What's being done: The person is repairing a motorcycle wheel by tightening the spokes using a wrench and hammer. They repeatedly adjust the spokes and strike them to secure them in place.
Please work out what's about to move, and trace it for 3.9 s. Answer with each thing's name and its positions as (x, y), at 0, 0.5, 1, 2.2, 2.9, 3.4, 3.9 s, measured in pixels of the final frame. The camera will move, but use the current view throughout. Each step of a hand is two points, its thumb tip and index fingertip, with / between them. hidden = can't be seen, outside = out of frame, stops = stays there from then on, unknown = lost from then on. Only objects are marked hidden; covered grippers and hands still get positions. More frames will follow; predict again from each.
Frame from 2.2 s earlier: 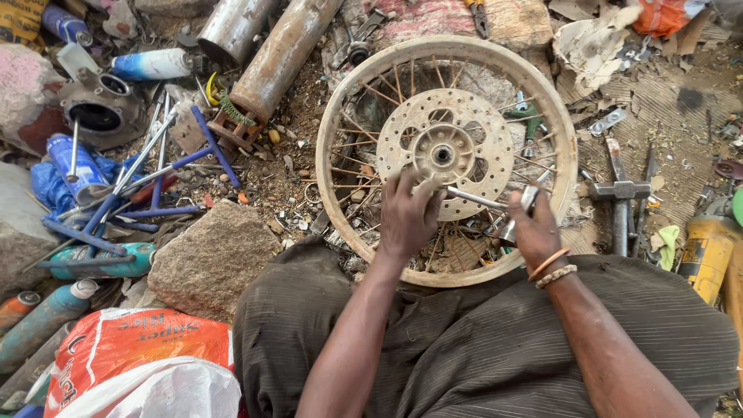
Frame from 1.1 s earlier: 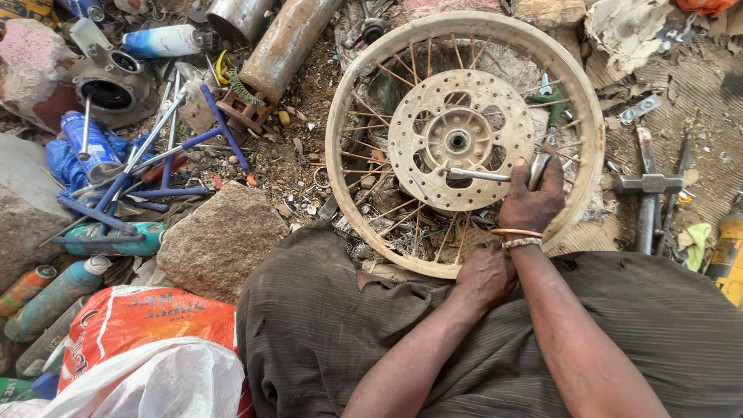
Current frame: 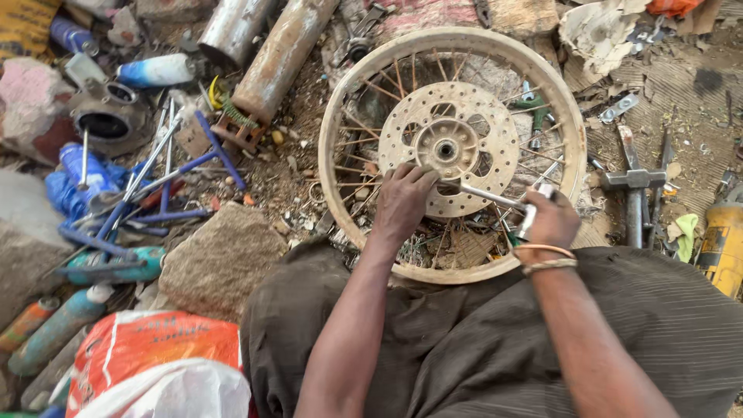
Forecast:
spoked motorcycle wheel with brake disc: (447, 151) (446, 154) (438, 170) (466, 147) (464, 148) (466, 150) (448, 151)
silver T-shaped socket wrench: (509, 203) (627, 221) hidden (528, 193) stops
steel hammer: (634, 196) (634, 196) (642, 185) (664, 176) (612, 182) (620, 183) (667, 132)
left hand: (428, 181)/(435, 171) (368, 163)/(372, 170) (300, 172)/(303, 174) (327, 151)/(342, 162) (324, 151)/(339, 162) (326, 151)/(336, 160) (346, 135)/(354, 137)
right hand: (531, 188)/(536, 184) (605, 201)/(616, 182) (614, 221)/(648, 189) (682, 134)/(682, 150) (634, 142)/(634, 155) (641, 140)/(652, 148) (673, 166)/(693, 177)

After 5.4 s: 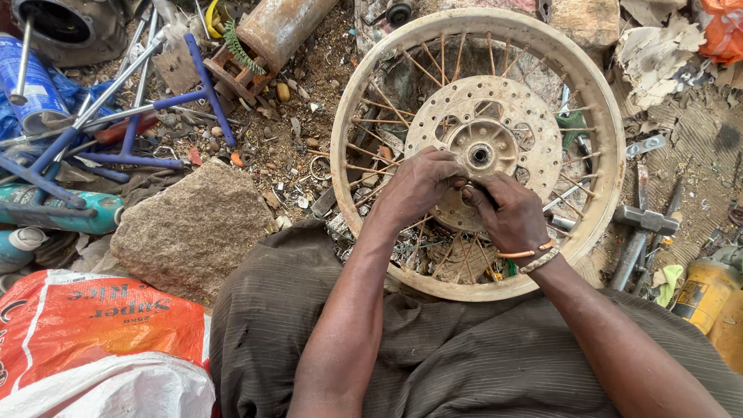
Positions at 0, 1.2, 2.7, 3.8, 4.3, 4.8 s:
silver T-shaped socket wrench: (558, 221) (558, 221) hidden (566, 204) (552, 214) (549, 211)
thin dark hex key: hidden hidden (476, 208) (489, 198) stops
left hand: (456, 189)/(464, 177) (414, 120)/(414, 112) (450, 204)/(448, 191) (468, 195)/(466, 185) stops
right hand: (470, 191)/(474, 180) (476, 199)/(482, 195) (550, 258)/(557, 250) (552, 229)/(554, 216) (546, 238)/(550, 214) (537, 231)/(540, 209)

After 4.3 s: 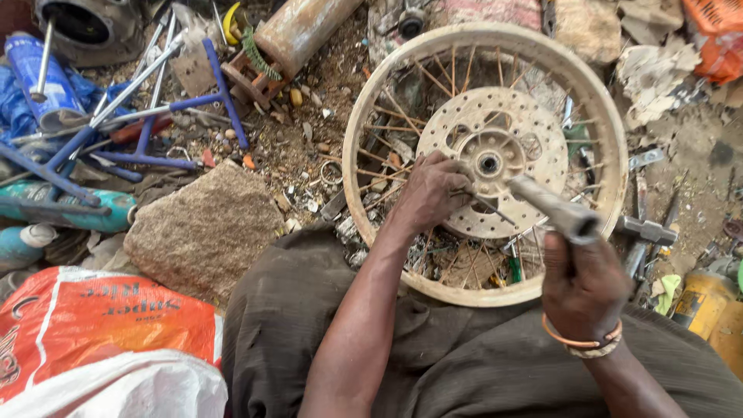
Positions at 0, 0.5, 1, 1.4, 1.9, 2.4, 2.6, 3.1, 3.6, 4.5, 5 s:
silver T-shaped socket wrench: (560, 221) (556, 218) (508, 213) (532, 217) (502, 213) (502, 210) (554, 226) (533, 223) (534, 210) (574, 242) (540, 228)
thin dark hex key: (493, 209) (494, 205) (493, 206) (493, 206) (493, 208) (493, 210) (493, 210) (490, 207) (486, 205) (476, 202) (472, 200)
left hand: (474, 202)/(474, 193) (471, 200)/(471, 190) (473, 202)/(474, 192) (471, 201)/(470, 193) (470, 200)/(467, 192) (470, 196)/(466, 191) (468, 197)/(466, 191) (465, 198)/(466, 186) (466, 203)/(462, 192) (457, 192)/(458, 183) (458, 195)/(458, 186)
right hand: (555, 243)/(558, 221) (544, 236)/(547, 216) (519, 235)/(525, 224) (530, 236)/(535, 223) (513, 233)/(519, 223) (521, 231)/(525, 218) (529, 240)/(526, 223) (531, 234)/(538, 217) (543, 230)/(546, 219) (624, 248)/(610, 222) (576, 233)/(564, 225)

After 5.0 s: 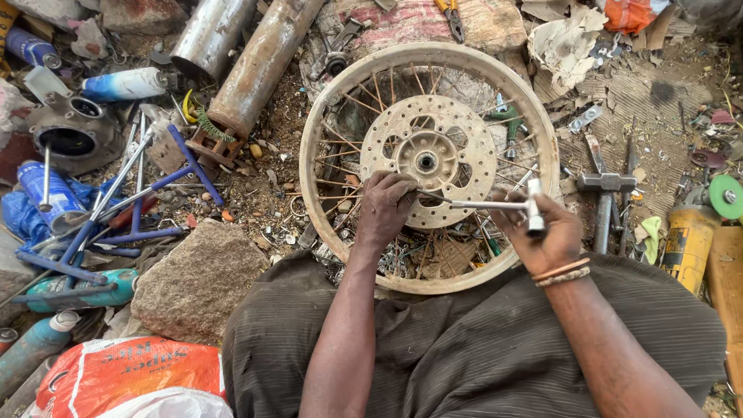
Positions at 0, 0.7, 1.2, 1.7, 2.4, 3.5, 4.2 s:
silver T-shaped socket wrench: (505, 206) (463, 202) (466, 200) (466, 194) (464, 178) (463, 166) (380, 131)
left hand: (420, 196)/(417, 187) (422, 193)/(419, 184) (467, 275)/(466, 264) (489, 267)/(490, 247) (485, 272)/(481, 267) (314, 182)/(314, 172) (317, 176)/(321, 170)
right hand: (533, 201)/(522, 196) (478, 200)/(480, 203) (483, 189)/(495, 184) (495, 182)/(506, 162) (489, 159)/(499, 130) (464, 117)/(484, 133) (311, 167)/(336, 167)

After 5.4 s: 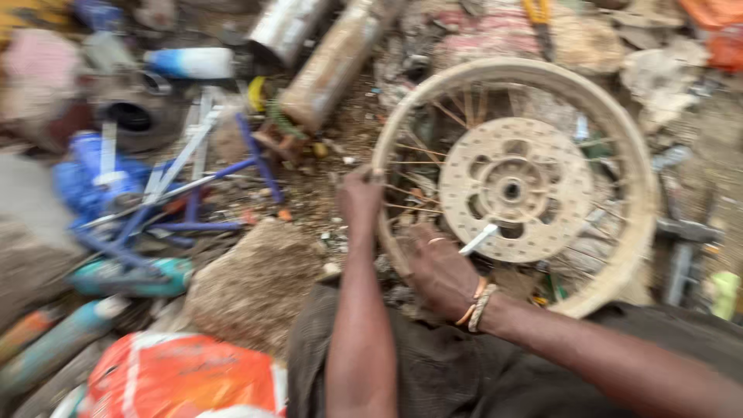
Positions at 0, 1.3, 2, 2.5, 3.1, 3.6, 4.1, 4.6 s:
spoked motorcycle wheel with brake disc: (512, 190) (502, 186) (512, 191) (509, 191) (470, 180) (459, 178) (461, 182) (459, 189)
silver T-shaped socket wrench: (467, 250) (541, 255) (541, 187) (486, 190) (422, 194) (414, 237) (431, 241) (500, 232)
left hand: (378, 177)/(373, 169) (374, 172)/(367, 155) (372, 177)/(372, 162) (422, 161)/(426, 150) (397, 184)/(403, 156) (385, 263)/(389, 241) (393, 263)/(418, 267) (558, 243)/(556, 220)
right hand: (414, 275)/(405, 250) (579, 278)/(560, 271) (557, 153)/(568, 164) (430, 186)/(423, 187) (599, 202)/(603, 197) (587, 196)/(592, 190) (589, 198)/(596, 194) (590, 203)/(595, 196)

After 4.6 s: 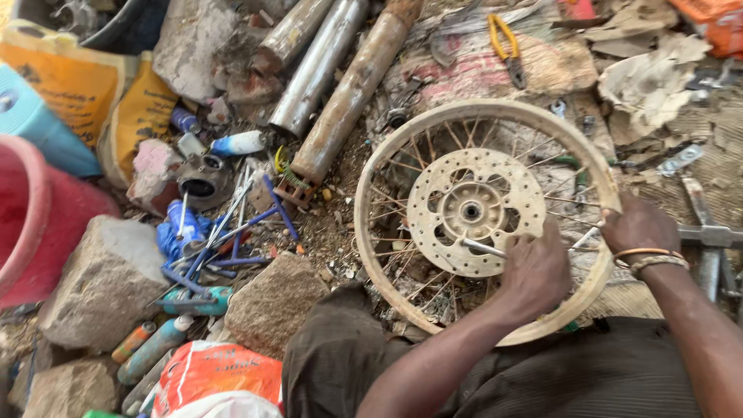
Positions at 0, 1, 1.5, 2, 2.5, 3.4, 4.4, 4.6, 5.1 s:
spoked motorcycle wheel with brake disc: (472, 214) (476, 218) (475, 216) (467, 212) (461, 209) (464, 223) (463, 215) (464, 214) (458, 216)
silver T-shaped socket wrench: (497, 252) (445, 203) (415, 236) (412, 254) (454, 266) (545, 223) (414, 268) (414, 266) (475, 271)
left hand: (557, 258)/(554, 236) (410, 170)/(419, 193) (394, 240)/(394, 231) (389, 258)/(369, 250) (470, 313)/(489, 299) (571, 240)/(539, 229) (391, 291)/(403, 280) (404, 293)/(399, 287) (531, 289)/(518, 290)
right hand: (610, 214)/(619, 207) (604, 216)/(619, 200) (612, 216)/(623, 213) (608, 213)/(614, 207) (596, 207)/(601, 200) (603, 219)/(613, 220) (606, 212)/(611, 208) (600, 213)/(609, 209) (598, 210)/(603, 192)

